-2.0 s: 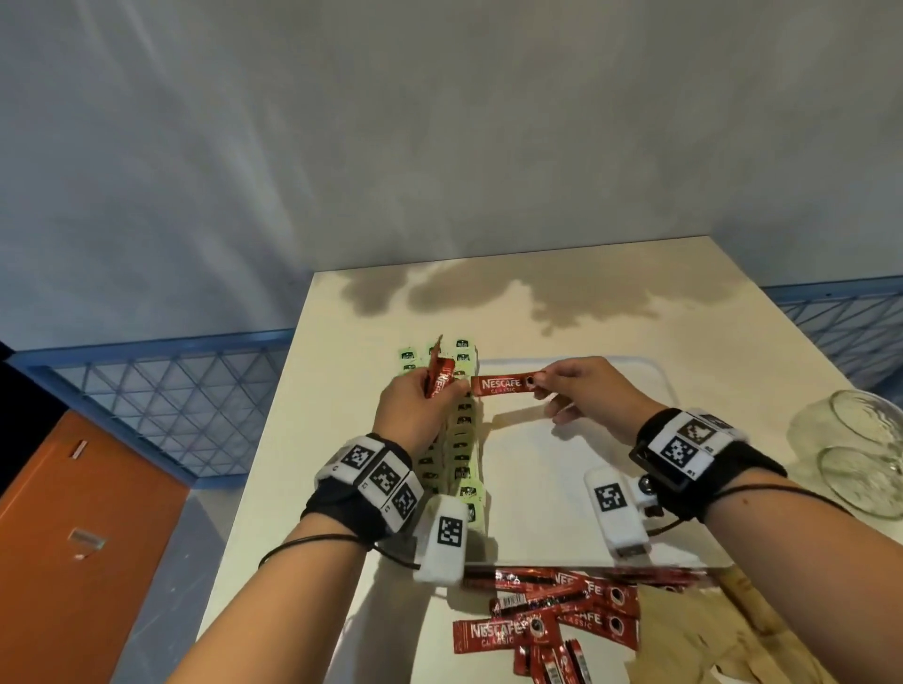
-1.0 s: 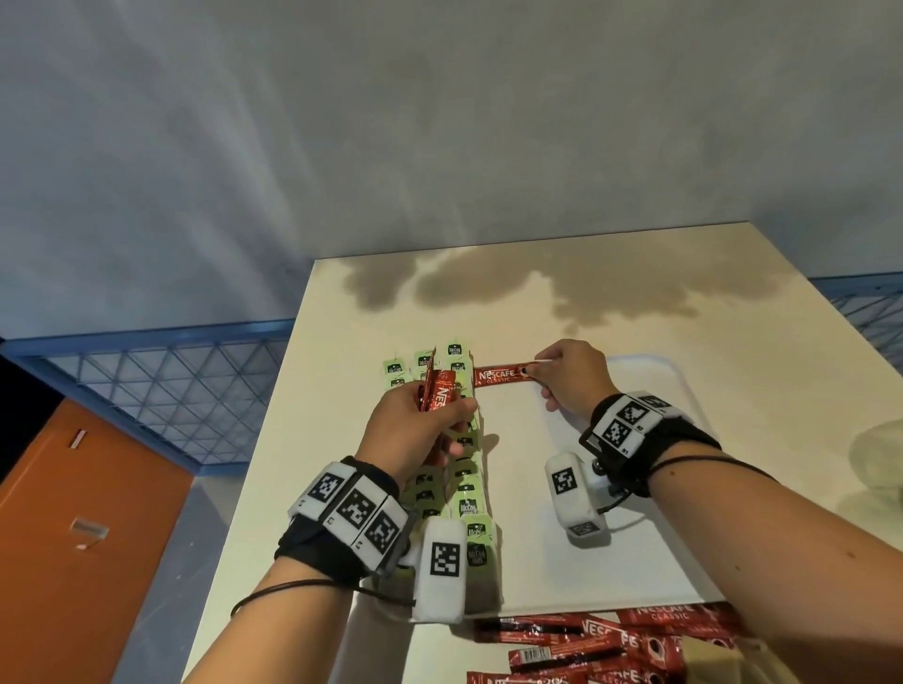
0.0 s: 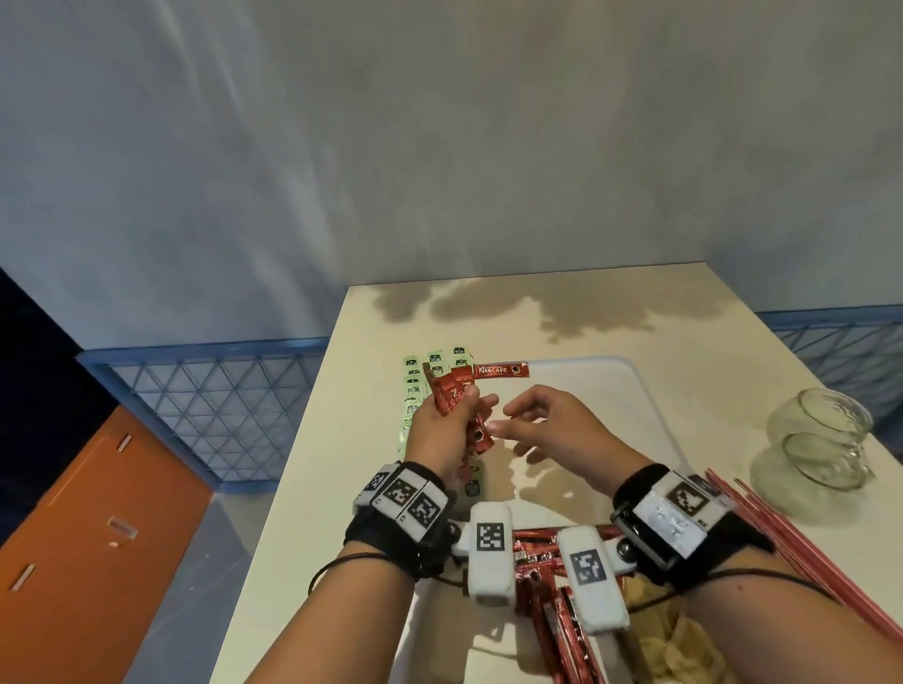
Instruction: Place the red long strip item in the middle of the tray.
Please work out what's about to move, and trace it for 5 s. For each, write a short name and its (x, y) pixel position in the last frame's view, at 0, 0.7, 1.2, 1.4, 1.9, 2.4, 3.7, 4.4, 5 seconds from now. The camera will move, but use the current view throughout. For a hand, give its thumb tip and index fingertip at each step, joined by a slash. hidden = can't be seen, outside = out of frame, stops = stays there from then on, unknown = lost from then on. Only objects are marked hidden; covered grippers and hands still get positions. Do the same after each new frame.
red Nescafe sachet: hidden (505, 419) (495, 399) (500, 386) (500, 381) stops
red Nescafe sachet: hidden hidden hidden hidden hidden (456, 406) (485, 396) (505, 390) (501, 381)
red Nescafe sachet: hidden hidden hidden hidden hidden hidden hidden (414, 381) (454, 395)
left hand: (474, 387)/(486, 396) (470, 400)/(470, 412) (481, 390)/(482, 405) (469, 384)/(473, 398) (442, 378)/(451, 391) (458, 397)/(462, 400) (465, 385)/(466, 404) (417, 391)/(436, 398) (447, 393)/(448, 415)
right hand: (488, 426)/(507, 416) (533, 412)/(531, 436) (509, 394)/(514, 403) (532, 383)/(527, 391) (529, 383)/(539, 371) (520, 360)/(538, 366) (510, 393)/(509, 403) (526, 386)/(533, 392) (517, 361)/(517, 372)

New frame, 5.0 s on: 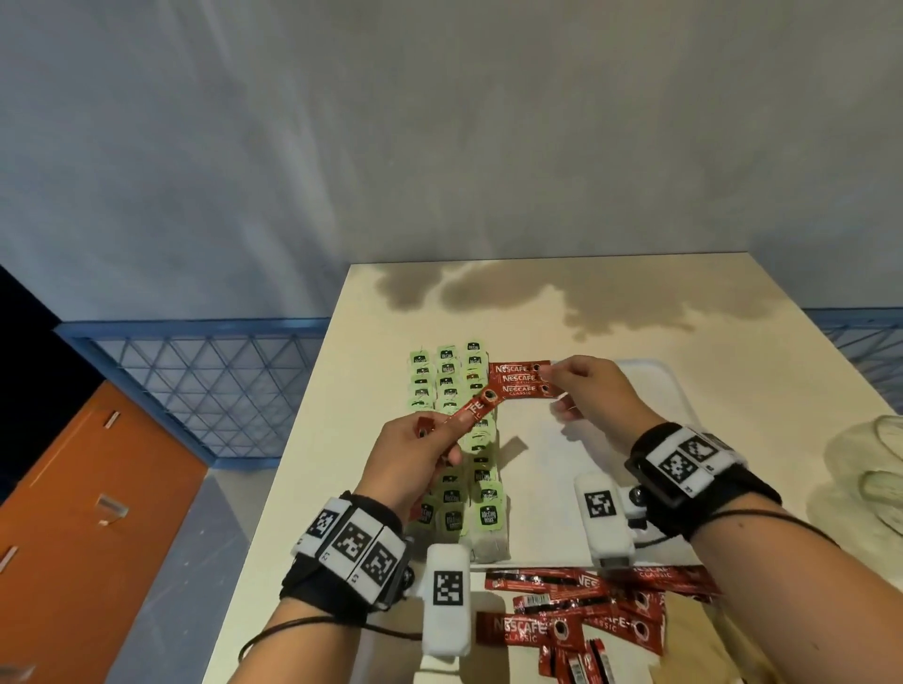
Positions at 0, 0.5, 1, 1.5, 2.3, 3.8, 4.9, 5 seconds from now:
red Nescafe sachet: (473, 410) (508, 425) (560, 436) (525, 400) hidden (525, 392) stops
red Nescafe sachet: hidden (438, 423) (417, 456) (419, 418) (500, 430) (516, 421) (528, 402) (528, 402)
left hand: (466, 409)/(465, 433) (480, 429)/(473, 438) (412, 423)/(448, 436) (416, 395)/(437, 403) (497, 433)/(499, 435) (481, 433)/(485, 420) (481, 478)/(490, 471) (506, 533)/(514, 527)
right hand: (545, 368)/(544, 379) (541, 419)/(539, 426) (591, 433)/(596, 446) (541, 401)/(557, 394) (516, 401)/(512, 409) (560, 420)/(553, 424) (569, 434)/(578, 432) (577, 478)/(583, 471)

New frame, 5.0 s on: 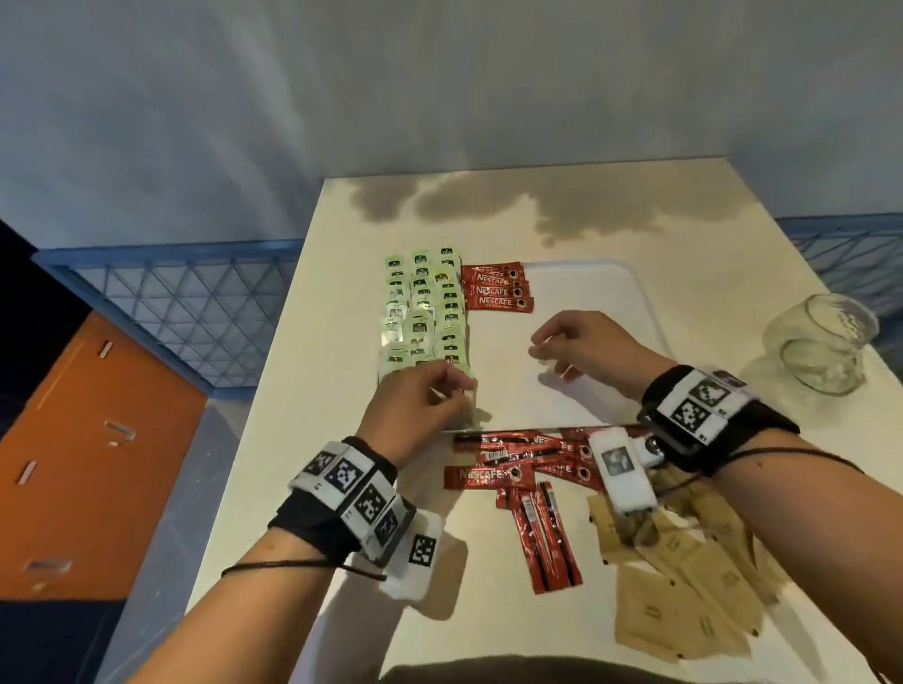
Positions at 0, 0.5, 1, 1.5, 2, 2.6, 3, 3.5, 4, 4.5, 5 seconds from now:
red Nescafe sachet: hidden hidden (544, 431) (552, 424) (493, 367) (515, 337) (500, 315) (492, 305) stops
red Nescafe sachet: hidden hidden hidden hidden hidden hidden (430, 307) (462, 314) (482, 319) (496, 341) (463, 286)
red Nescafe sachet: hidden hidden hidden hidden hidden hidden (409, 297) (429, 304) (427, 318) (432, 313) (436, 307)
red Nescafe sachet: (488, 477) (524, 475) (559, 473) (554, 483) stops
left hand: (467, 397)/(474, 391) (490, 486)/(486, 462) (533, 485)/(497, 479) (483, 461)/(482, 479) (502, 368)/(488, 373) (432, 293)/(436, 323) (428, 293)/(430, 298) (462, 316)/(446, 317) (466, 321)/(460, 320) (504, 352)/(496, 340) (491, 292)/(480, 303)
right hand: (534, 354)/(540, 349) (535, 480)/(524, 455) (573, 444)/(568, 442) (578, 427)/(574, 429) (506, 377)/(509, 379) (544, 331)/(544, 343) (524, 315)/(544, 306) (517, 269)/(518, 300) (506, 310)/(503, 307) (505, 329)/(500, 309) (504, 310)/(504, 313)

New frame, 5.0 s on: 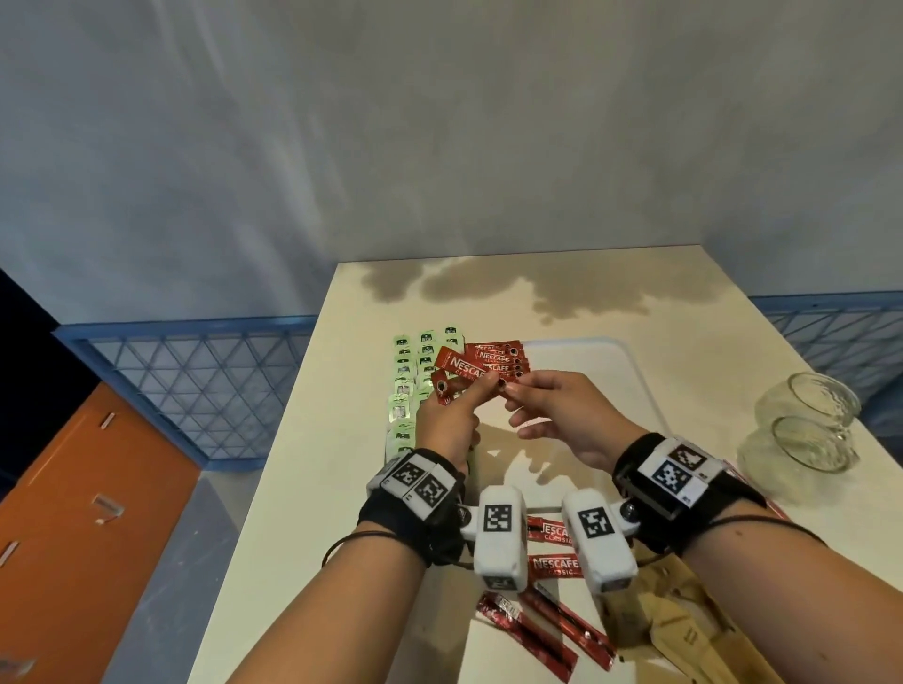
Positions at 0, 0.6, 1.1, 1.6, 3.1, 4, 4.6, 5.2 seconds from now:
red Nescafe sachet: (468, 368) (510, 405) (500, 395) stops
red Nescafe sachet: (443, 388) (393, 374) (423, 396) (488, 423) (504, 409) hidden hidden hidden
red Nescafe sachet: hidden hidden hidden hidden hidden (574, 536) (559, 542) (557, 566)
red Nescafe sachet: (570, 628) (570, 628) (570, 628) (570, 628) (570, 628) (570, 628) (570, 628) (539, 592)
red Nescafe sachet: (528, 636) (528, 636) (528, 636) (528, 636) (528, 636) (528, 636) (528, 636) (514, 610)
left hand: (495, 373)/(484, 384) (422, 370)/(424, 376) (419, 383)/(436, 391) (504, 433)/(496, 421) (442, 385)/(456, 381) (514, 509)/(516, 499) (482, 541)/(474, 518) (512, 633)/(500, 595)
right hand: (507, 390)/(507, 393) (541, 399)/(546, 395) (528, 388)/(538, 393) (500, 404)/(497, 421) (538, 411)/(550, 398) (560, 500)/(560, 499) (569, 557)/(583, 549) (575, 588)/(575, 559)

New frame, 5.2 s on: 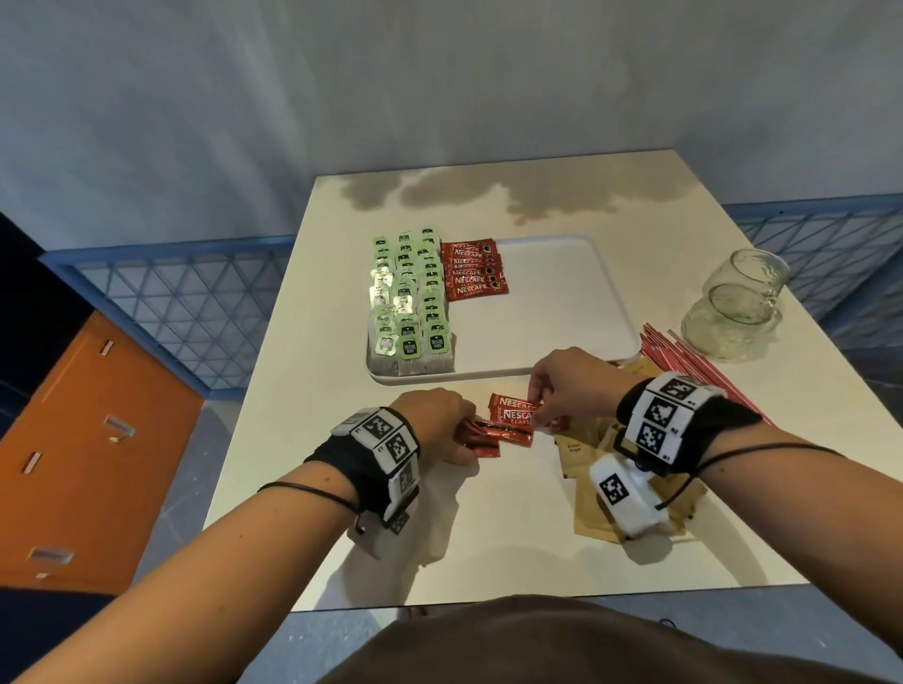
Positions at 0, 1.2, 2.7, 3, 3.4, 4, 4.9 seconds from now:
red Nescafe sachet: (516, 408) (502, 317) (480, 300) (476, 294) hidden hidden (477, 293)
red Nescafe sachet: hidden hidden (420, 280) (425, 283) (459, 289) (483, 297) (470, 270)
red Nescafe sachet: hidden hidden (409, 307) (408, 308) (445, 318) (415, 346) (429, 325)
red Nescafe sachet: hidden (422, 317) (387, 257) (389, 261) (423, 265) (423, 278) (418, 262)
red Nescafe sachet: (481, 446) (464, 404) stops
red Nescafe sachet: (519, 419) (525, 345) hidden hidden hidden hidden hidden
left hand: (477, 457)/(468, 433) (454, 325)/(459, 327) (405, 251)/(415, 263) (411, 250)/(420, 264) (447, 256)/(449, 267) (459, 276)/(455, 289) (449, 265)/(446, 275)
right hand: (530, 422)/(532, 403) (505, 326)/(503, 333) (503, 298)/(518, 287) (498, 292)/(516, 293) (453, 282)/(467, 296) (484, 294)/(479, 309) (491, 265)/(491, 272)

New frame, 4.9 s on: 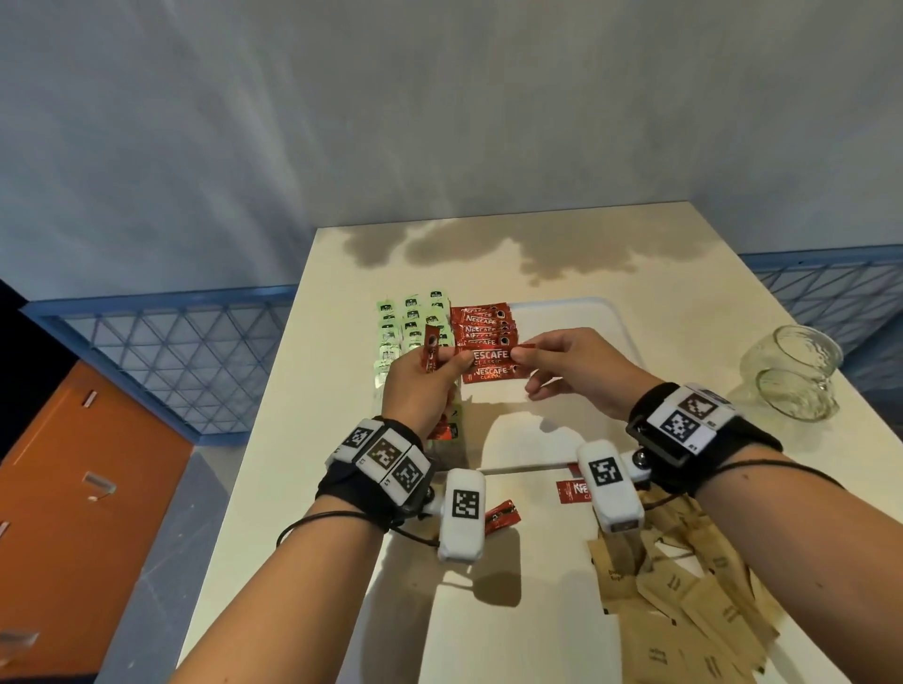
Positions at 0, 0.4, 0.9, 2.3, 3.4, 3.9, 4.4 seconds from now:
red Nescafe sachet: (488, 355) (516, 410) (492, 382) hidden (492, 377) hidden hidden
red Nescafe sachet: (443, 420) (432, 391) (424, 381) (488, 360) (494, 392) stops
red Nescafe sachet: (430, 348) (408, 339) (383, 342) (452, 375) (414, 350) (474, 381) (497, 383)
left hand: (465, 352)/(462, 362) (427, 350)/(434, 338) (405, 350)/(410, 334) (496, 376)/(486, 391) (402, 341)/(431, 356) (469, 382)/(460, 360) (473, 386)/(476, 388)
right hand: (514, 354)/(512, 358) (536, 404)/(542, 412) (509, 385)/(520, 392) (523, 358)/(526, 364) (529, 396)/(538, 386) (525, 355)/(523, 365) (531, 377)/(525, 380)

